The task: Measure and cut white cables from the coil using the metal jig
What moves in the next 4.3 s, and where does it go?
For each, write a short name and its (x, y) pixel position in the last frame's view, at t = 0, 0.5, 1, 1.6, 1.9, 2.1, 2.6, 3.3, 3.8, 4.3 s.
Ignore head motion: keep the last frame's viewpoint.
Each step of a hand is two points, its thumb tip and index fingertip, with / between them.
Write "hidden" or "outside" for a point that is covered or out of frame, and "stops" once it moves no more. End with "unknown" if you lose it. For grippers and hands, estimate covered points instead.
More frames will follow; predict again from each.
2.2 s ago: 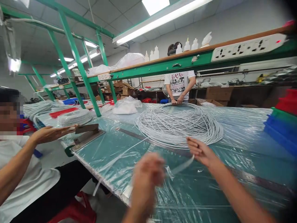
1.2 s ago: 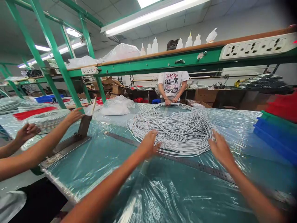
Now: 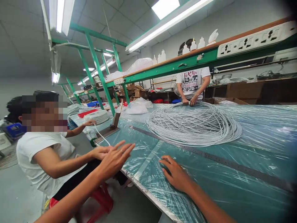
white cable: (101, 136) (120, 138) (194, 154) (201, 157) (190, 156) (173, 151) (161, 151) (157, 148) (160, 145) (159, 144)
left hand: (129, 156)/(134, 149) (157, 184)/(159, 184) outside outside outside outside outside outside outside outside
right hand: (164, 168)/(159, 162) (163, 169)/(159, 164) (161, 167)/(160, 164) (161, 165)/(162, 163) (162, 165)/(163, 164) (163, 167)/(162, 163) (169, 148)/(165, 163) (164, 151)/(163, 161) (165, 151)/(163, 160) (165, 149)/(163, 158)

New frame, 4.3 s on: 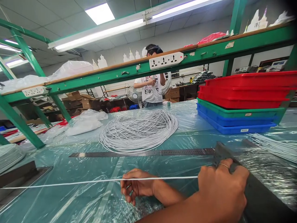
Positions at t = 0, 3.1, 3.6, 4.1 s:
white cable: hidden outside (49, 194) (119, 181)

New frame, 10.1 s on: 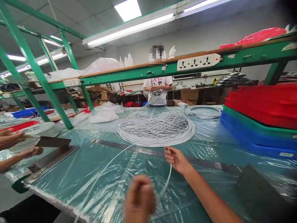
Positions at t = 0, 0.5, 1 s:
white cable: (163, 189) (161, 182) hidden
right hand: (166, 146)/(165, 149) (215, 135)/(213, 136) (181, 120)/(181, 115)

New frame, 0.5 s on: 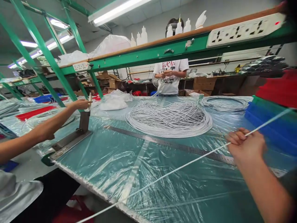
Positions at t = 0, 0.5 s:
right hand: (247, 129)/(246, 131) (202, 110)/(202, 105)

